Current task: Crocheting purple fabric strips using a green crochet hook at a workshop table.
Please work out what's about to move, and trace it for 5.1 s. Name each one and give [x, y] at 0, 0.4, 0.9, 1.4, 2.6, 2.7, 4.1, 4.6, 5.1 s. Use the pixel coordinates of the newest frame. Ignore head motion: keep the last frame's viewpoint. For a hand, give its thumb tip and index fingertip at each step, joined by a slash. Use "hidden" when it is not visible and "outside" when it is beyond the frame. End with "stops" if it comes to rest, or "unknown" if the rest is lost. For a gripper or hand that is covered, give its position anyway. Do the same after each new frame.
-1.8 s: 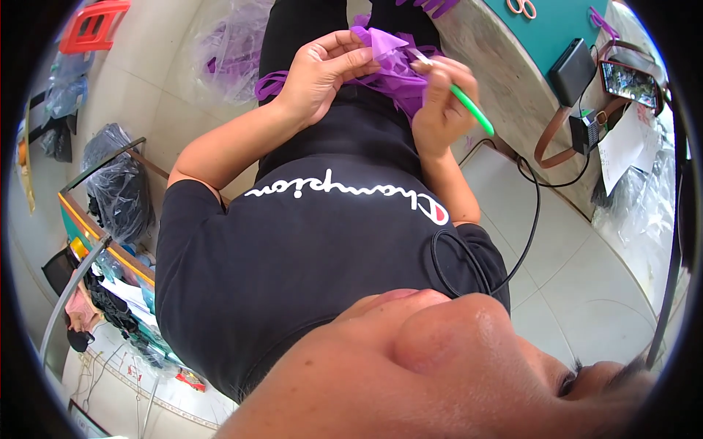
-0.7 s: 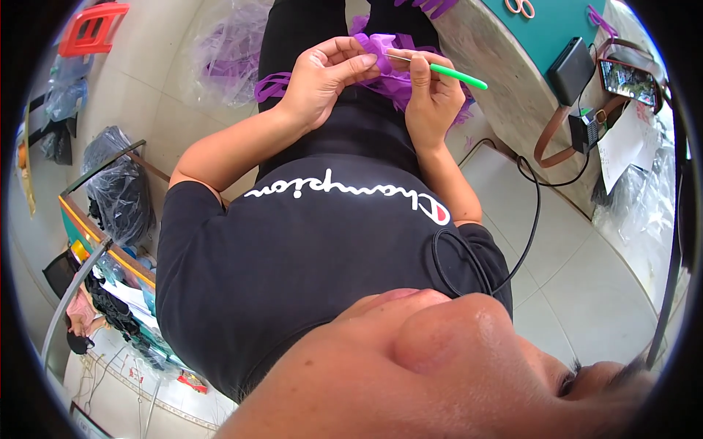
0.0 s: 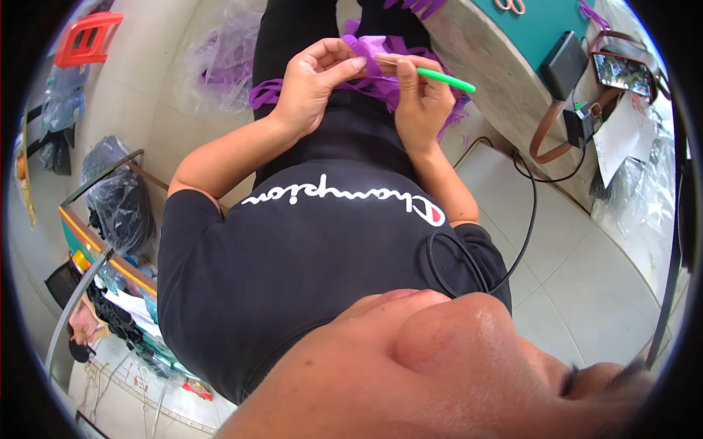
green-handled crochet hook: [436, 76] [375, 90] [393, 90] [450, 61] [436, 95] [441, 93] [460, 107] [428, 126] [421, 118]
pink-handled scissors: [509, 4] [509, 4] [509, 4] [509, 4] [509, 4] [509, 4] [436, 72] [393, 96] [389, 85]
left hand: [357, 63]/[358, 52] [346, 59]/[340, 48] [351, 56]/[351, 46] [347, 57]/[351, 27] [323, 20]/[330, 9] [329, 25]/[338, 17] [361, 55]/[371, 34] [367, 63]/[378, 40] [370, 76]/[380, 44]
right hand: [403, 63]/[397, 58] [360, 74]/[366, 66] [375, 68]/[378, 63] [418, 47]/[406, 46] [398, 75]/[420, 82] [401, 72]/[424, 82] [433, 88]/[442, 71] [399, 116]/[400, 102] [393, 105]/[397, 88]

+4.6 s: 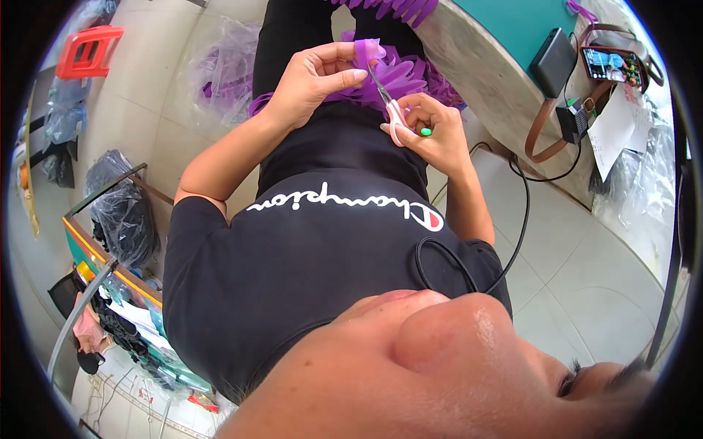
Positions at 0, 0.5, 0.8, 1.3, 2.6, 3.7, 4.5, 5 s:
green-handled crochet hook: [425, 132] [417, 124] [430, 129] [422, 128] [421, 123] [417, 120] [441, 95] [418, 90]
pink-handled scissors: [389, 103] [385, 93] [394, 103] [386, 102] [386, 98] [382, 95] [422, 65] [397, 68]
bunch of purple fabric strips: [382, 77] [385, 76] [385, 76] [390, 75] [392, 74] [388, 76] [389, 89] [381, 84]
left hand: [363, 73]/[373, 49] [367, 85]/[375, 54] [365, 85]/[371, 44] [370, 84]/[373, 39] [371, 109]/[381, 47] [362, 111]/[378, 51] [359, 103]/[376, 40] [351, 77]/[356, 41]
right hand: [396, 123]/[397, 109] [390, 113]/[393, 96] [397, 128]/[397, 110] [393, 125]/[390, 111] [392, 117]/[389, 104] [388, 115]/[386, 103] [413, 82]/[415, 70] [405, 85]/[412, 71]

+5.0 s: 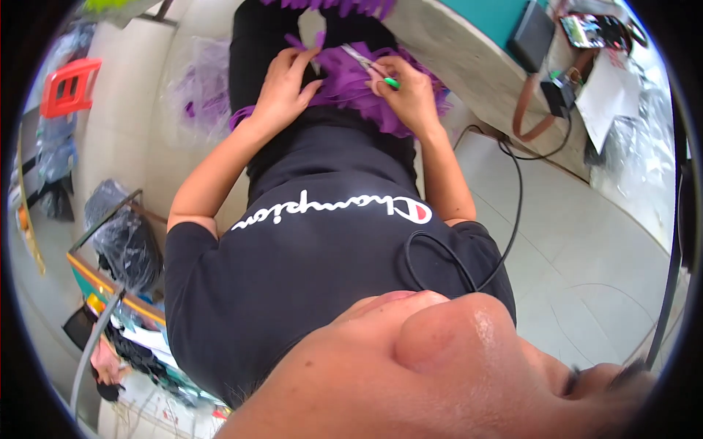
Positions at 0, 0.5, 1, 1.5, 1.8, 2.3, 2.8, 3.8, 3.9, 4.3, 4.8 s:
green-handled crochet hook: [391, 82] [388, 69] [398, 98] [377, 136] [375, 134] [374, 133] [371, 134] [370, 126] [375, 129] [350, 85] [367, 90]
pink-handled scissors: [366, 64] [360, 47] [377, 65] [349, 115] [347, 115] [347, 115] [346, 115] [347, 108] [350, 116] [331, 71] [353, 71]
bunch of purple fabric strips: [351, 82] [365, 92] [349, 89] [358, 82] [356, 80] [356, 80] [357, 80] [358, 79] [359, 79] [354, 77] [350, 82]
left hand: [321, 80]/[319, 44] [338, 85]/[342, 74] [337, 87]/[333, 97] [328, 75]/[329, 73] [324, 70]/[328, 71] [323, 68]/[327, 66] [322, 67]/[326, 65] [326, 77]/[328, 71] [325, 77]/[327, 69] [320, 83]/[322, 73] [299, 102]/[309, 95]
right hand: [377, 80]/[382, 64] [368, 65]/[373, 45] [373, 87]/[382, 71] [358, 131]/[355, 118] [349, 131]/[353, 123] [344, 131]/[352, 124] [346, 130]/[353, 122] [347, 121]/[355, 115] [352, 131]/[357, 124] [332, 81]/[342, 65] [352, 79]/[359, 72]

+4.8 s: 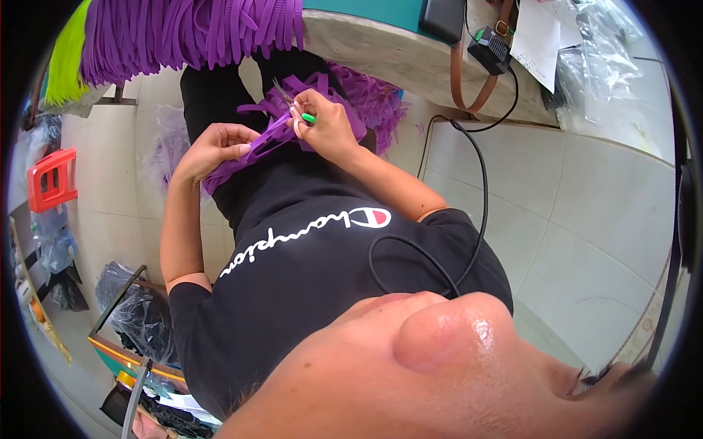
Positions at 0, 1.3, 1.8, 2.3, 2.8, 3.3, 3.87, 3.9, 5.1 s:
green-handled crochet hook: [309, 119] [328, 104] [309, 114] [316, 111] [341, 130] [334, 149] [332, 147] [331, 146] [338, 137]
pink-handled scissors: [291, 105] [311, 93] [289, 109] [297, 112] [319, 122] [311, 140] stops
bunch of purple fabric strips: [291, 116] [284, 126] [275, 124] [286, 115] [294, 111] [303, 112] stops
left hand: [251, 149]/[260, 140] [239, 149]/[247, 143] [243, 149]/[256, 138] [286, 132]/[283, 133] [283, 130]/[290, 124] [282, 120]/[285, 104] [283, 123]/[286, 106] stops
right hand: [293, 113]/[297, 104] [308, 101]/[317, 95] [283, 128]/[289, 106] [294, 128]/[293, 104] [318, 132]/[319, 124] [319, 158]/[320, 153] [314, 155]/[316, 150] [314, 155]/[316, 149] [307, 157]/[315, 151]

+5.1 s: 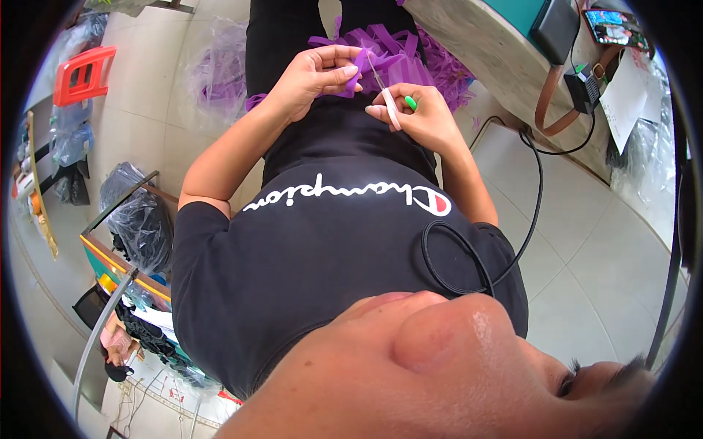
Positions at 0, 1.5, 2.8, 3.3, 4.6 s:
green-handled crochet hook: [411, 103] [397, 100] [406, 61] [437, 59] [385, 99]
pink-handled scissors: [384, 92] [377, 87] [390, 43] [423, 40] [358, 80]
bunch of purple fabric strips: [382, 64] [386, 64] [375, 65] [384, 69] [351, 61]
left hand: [355, 68]/[361, 56] [360, 69]/[364, 50] [359, 68]/[365, 51] [353, 69]/[358, 48] [323, 55]/[331, 48]
right hand: [371, 112]/[381, 109] [364, 102]/[375, 97] [371, 55]/[382, 42] [406, 44]/[417, 36] [365, 95]/[363, 82]

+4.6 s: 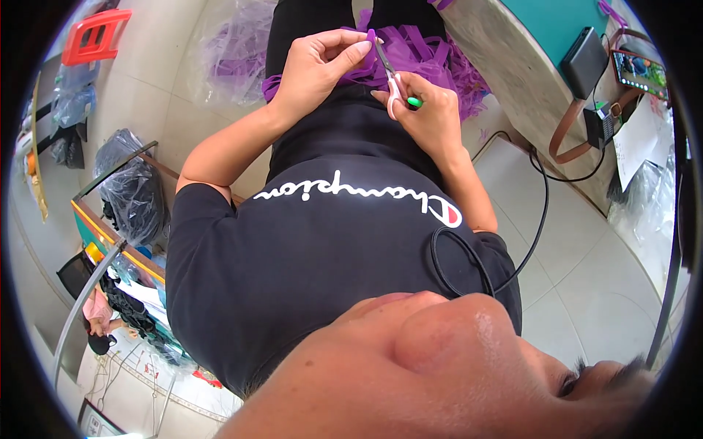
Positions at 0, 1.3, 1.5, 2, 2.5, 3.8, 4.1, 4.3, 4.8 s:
green-handled crochet hook: [414, 102] [468, 93] [458, 75] [470, 68] [443, 70] [475, 61] [430, 77] [432, 76] [485, 104]
pink-handled scissors: [391, 78] [456, 74] [445, 64] [458, 50] [428, 60] [464, 48] [427, 66] [428, 68] [485, 96]
bunch of purple fabric strips: [390, 58] [413, 75] [419, 73] [426, 80] [421, 75] [419, 71] [403, 61] [398, 63] [415, 71]
left hand: [364, 47]/[372, 42] [396, 65]/[403, 55] [415, 79]/[424, 68] [411, 66]/[410, 55] [393, 78]/[394, 73] [390, 64]/[387, 62] [388, 59]/[388, 64] [384, 56]/[386, 62] [341, 21]/[340, 18]
right hand: [395, 95]/[396, 82] [449, 80]/[462, 73] [444, 66]/[453, 61] [439, 50]/[448, 40] [434, 70]/[435, 58] [439, 40]/[458, 35] [387, 78]/[415, 71] [387, 78]/[415, 74] [441, 102]/[468, 98]

